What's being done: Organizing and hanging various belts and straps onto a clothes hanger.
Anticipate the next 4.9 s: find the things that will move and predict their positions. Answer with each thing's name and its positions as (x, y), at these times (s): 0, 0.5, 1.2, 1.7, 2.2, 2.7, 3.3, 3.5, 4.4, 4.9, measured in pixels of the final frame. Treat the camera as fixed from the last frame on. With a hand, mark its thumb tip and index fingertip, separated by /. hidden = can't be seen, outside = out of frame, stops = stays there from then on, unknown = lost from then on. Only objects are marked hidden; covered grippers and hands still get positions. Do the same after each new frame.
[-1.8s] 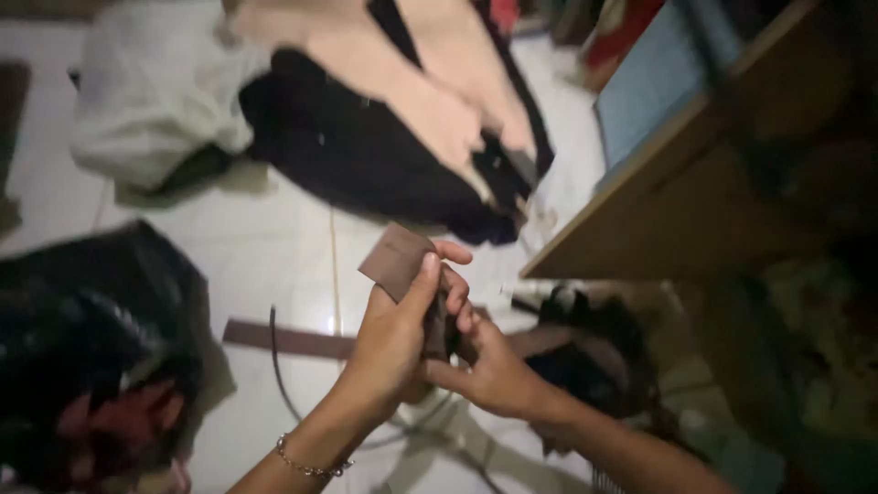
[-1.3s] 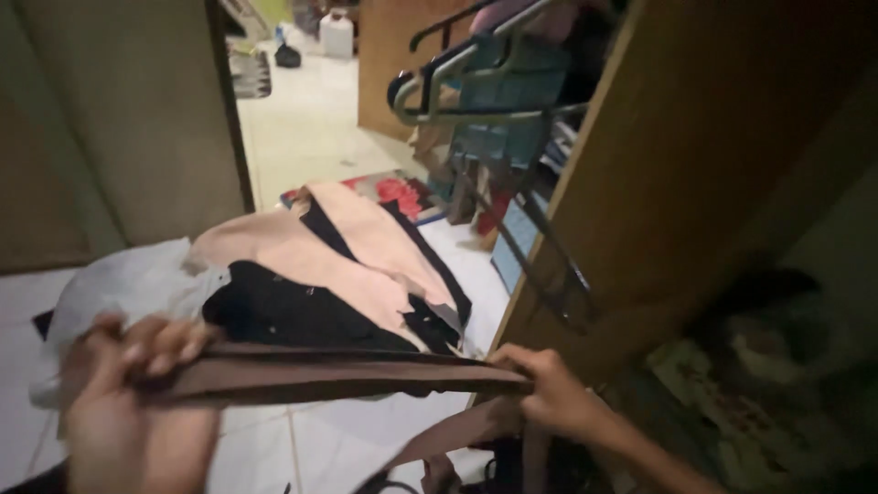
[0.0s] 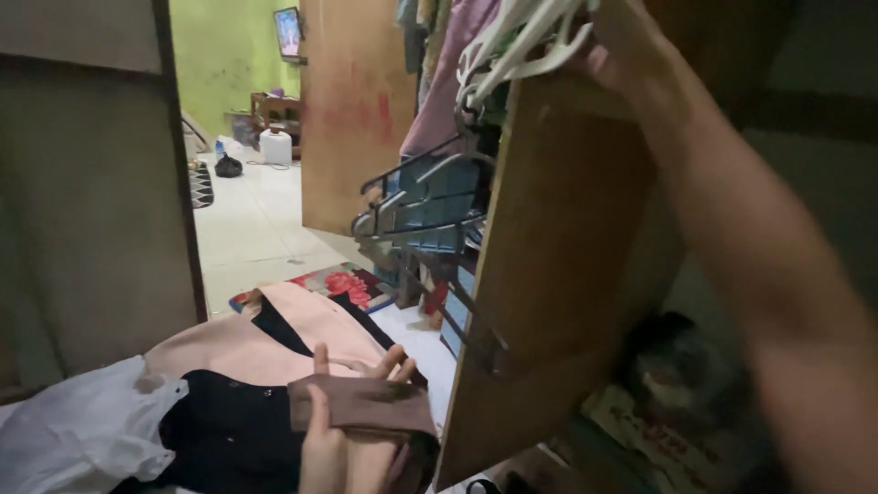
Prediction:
brown fabric sash belt: (377, 409) (353, 404) (376, 408) (370, 418) (386, 458) (370, 474) (396, 490) outside outside outside
green plastic hanger: hidden hidden hidden (532, 169) (472, 333) (362, 443) (320, 460) (302, 415) (295, 342) (255, 399)
left hand: (301, 387)/(318, 340) (270, 381)/(290, 336) (303, 384)/(323, 338) (324, 377)/(347, 337) (414, 420)/(438, 415) (333, 369)/(372, 343) (337, 432)/(339, 422) (324, 453)/(314, 428) (268, 473)/(280, 454) (206, 424)/(197, 404)
right hand: outside outside (608, 8)/(595, 20) (564, 199)/(558, 217) (529, 387)/(525, 406) (441, 453)/(439, 452) (405, 442)/(401, 463) (386, 409)/(382, 429) (366, 358)/(358, 376) (337, 409)/(333, 426)

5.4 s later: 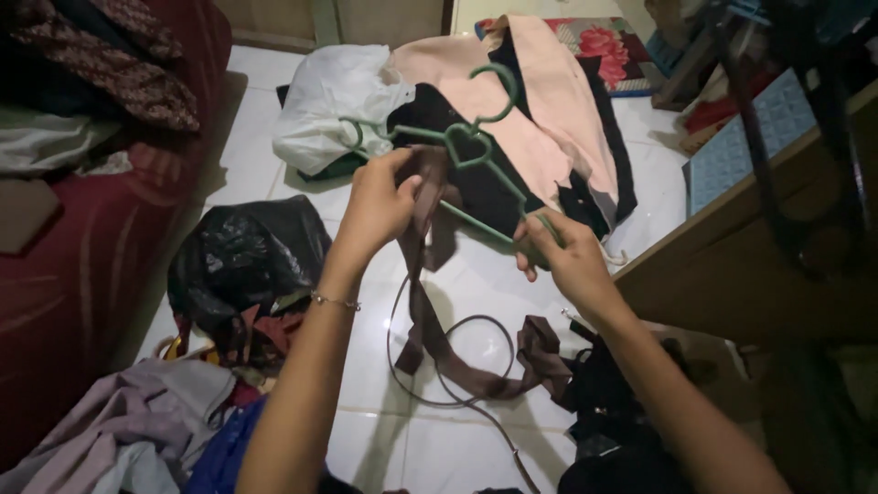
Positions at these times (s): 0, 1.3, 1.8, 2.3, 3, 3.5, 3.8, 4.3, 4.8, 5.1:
brown fabric sash belt: (423, 254) (472, 269) (515, 239) (524, 252) (514, 252) (528, 258) (546, 277) (563, 249) (558, 235) (561, 234)
green plastic hanger: (460, 165) (672, 128) (684, 138) (697, 152) (680, 151) (680, 149) (684, 150) (667, 140) (695, 147) (701, 161)
left hand: (418, 182)/(418, 157) (527, 122)/(531, 113) (522, 141)/(482, 124) (541, 176)/(531, 166) (547, 185)/(524, 150) (542, 188)/(520, 152) (543, 186)/(516, 150) (545, 186)/(518, 154) (544, 194)/(527, 159) (558, 199)/(528, 161)
right hand: (532, 220)/(521, 240) (787, 213)/(720, 172) (531, 177)/(522, 141) (545, 197)/(541, 203) (526, 232)/(524, 226) (550, 321)/(551, 313) (549, 388)/(546, 374) (703, 198)/(663, 186) (609, 140)/(624, 156) (601, 169)/(624, 175)

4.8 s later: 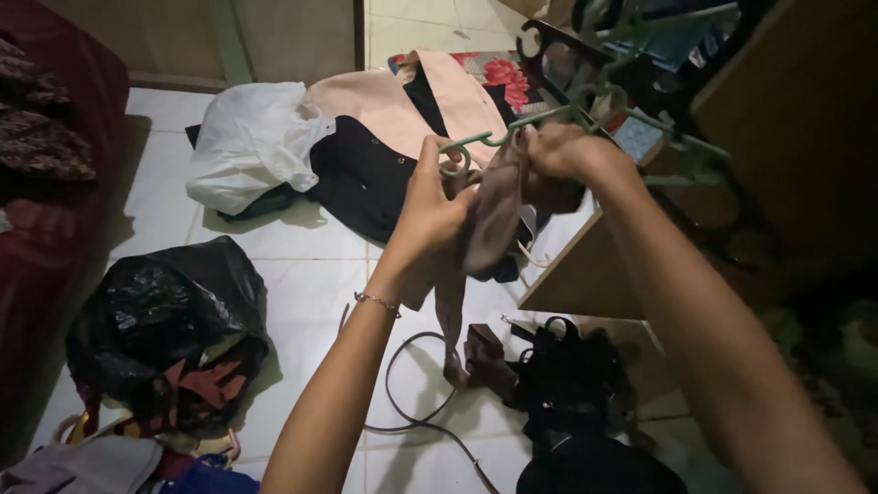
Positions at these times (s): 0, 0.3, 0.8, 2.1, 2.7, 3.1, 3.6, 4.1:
brown fabric sash belt: (491, 220) (493, 217) (479, 215) (456, 220) (443, 178) (518, 173) stops
thin brown leather belt: (416, 405) (416, 405) (416, 405) (416, 405) (416, 405) (424, 377) (515, 198) (440, 109)
left hand: (475, 185)/(455, 153) (488, 188)/(457, 155) (482, 181)/(453, 150) (485, 203)/(466, 153) (426, 266)/(420, 246) (391, 332)/(362, 325) (455, 201)/(460, 210) (222, 126)/(240, 135)
right hand: (529, 131)/(544, 145) (525, 158)/(546, 163) (538, 214)/(577, 183) (426, 321)/(424, 307) (452, 372)/(443, 353) (466, 394)/(462, 391) (552, 276)/(547, 264) (600, 267)/(593, 260)

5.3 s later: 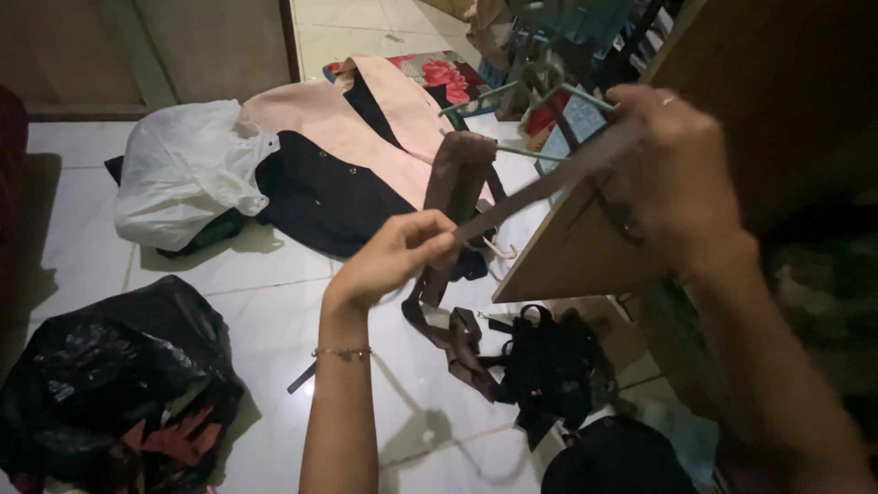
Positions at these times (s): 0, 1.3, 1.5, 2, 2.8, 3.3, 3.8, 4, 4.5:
green plastic hanger: (542, 110) (538, 124) (543, 125) (501, 126) (486, 126) (467, 115) (474, 128) stops
thin brown leather belt: (528, 196) (530, 183) (561, 230) (539, 262) (540, 226) (505, 238) (537, 278) (525, 291) (539, 205)
left hand: (450, 239)/(453, 245) (524, 197)/(535, 167) (562, 208)/(576, 179) (549, 223)/(544, 195) (529, 216)/(520, 197) (516, 200)/(505, 188) (526, 210)/(513, 203) (514, 218)/(507, 207) (522, 228)/(512, 223)
right hand: (634, 134)/(616, 99) (588, 224)/(583, 169) (624, 228)/(610, 191) (581, 220)/(551, 220) (585, 288)/(581, 273) (581, 368)/(589, 337) (623, 468)/(594, 474) (536, 248)/(517, 235) (576, 116)/(564, 143)

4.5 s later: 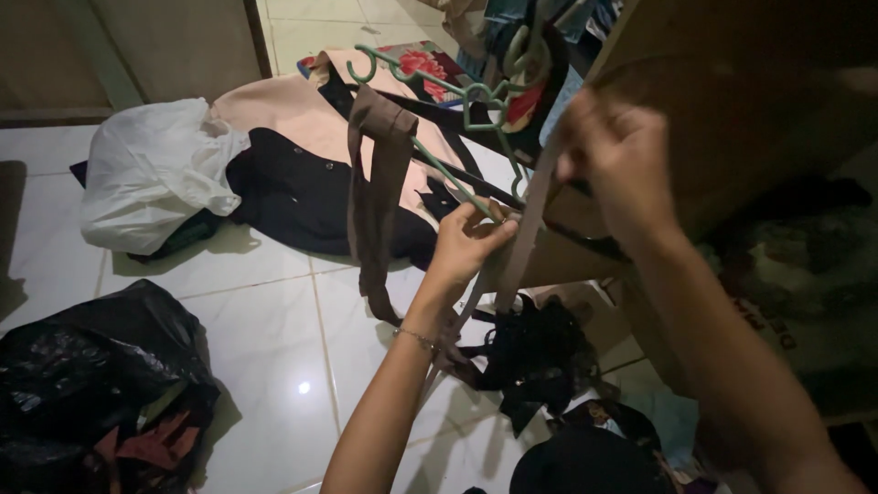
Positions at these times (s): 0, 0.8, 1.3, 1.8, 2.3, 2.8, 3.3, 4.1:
green plastic hanger: (460, 130) (462, 136) (470, 144) (458, 143) (453, 145) (457, 158) (536, 146) (536, 146)
thin brown leather belt: (535, 206) (516, 244) (476, 257) (454, 257) (457, 260) (465, 262) (484, 262) (486, 207)
left hand: (513, 227)/(502, 222) (506, 234)/(507, 218) (508, 227)/(499, 213) (482, 234)/(478, 229) (482, 254)/(484, 235) (474, 258)/(479, 243) (481, 259)/(487, 240) (464, 307)/(458, 282)
right hand: (569, 110)/(557, 139) (517, 222)/(510, 239) (567, 205)/(550, 216) (506, 220)/(508, 169) (478, 229)/(474, 207) (469, 306)/(455, 292) (458, 319)/(457, 319) (486, 321)/(484, 308)

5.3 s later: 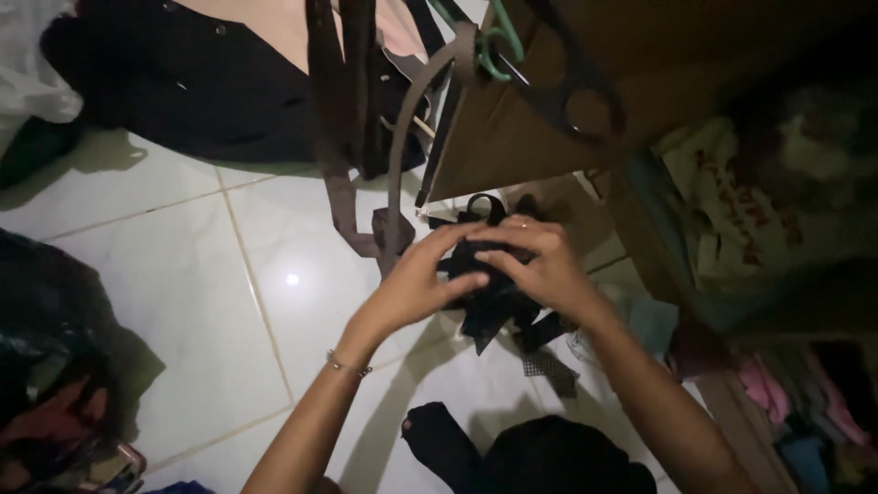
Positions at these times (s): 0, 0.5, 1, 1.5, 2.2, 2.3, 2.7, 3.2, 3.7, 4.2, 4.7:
black braided cord with clasp: (473, 254) (277, 252) (74, 233) (195, 263) (356, 428) (346, 417) stops
black braided cord: hidden (156, 386) (156, 386) (156, 386) (156, 386) (163, 345) (179, 338) (188, 345) (241, 348) (115, 385) outside
left hand: (480, 270)/(473, 227) (159, 220)/(165, 194) (10, 246)/(1, 267) (73, 276)/(80, 262) (284, 434)/(293, 415) (284, 424)/(290, 409) (325, 401)/(332, 394) (365, 392)/(364, 363) (156, 364)/(168, 353) (349, 360)/(360, 364) outside
right hand: (484, 255)/(477, 233) (406, 250)/(406, 228) (359, 100)/(360, 122) (351, 207)/(358, 209) (419, 356)/(406, 357) (408, 338)/(396, 334) (402, 345)/(389, 336) (355, 380)/(351, 376) (496, 165)/(487, 181) (333, 193)/(321, 198) (304, 333)/(296, 331)

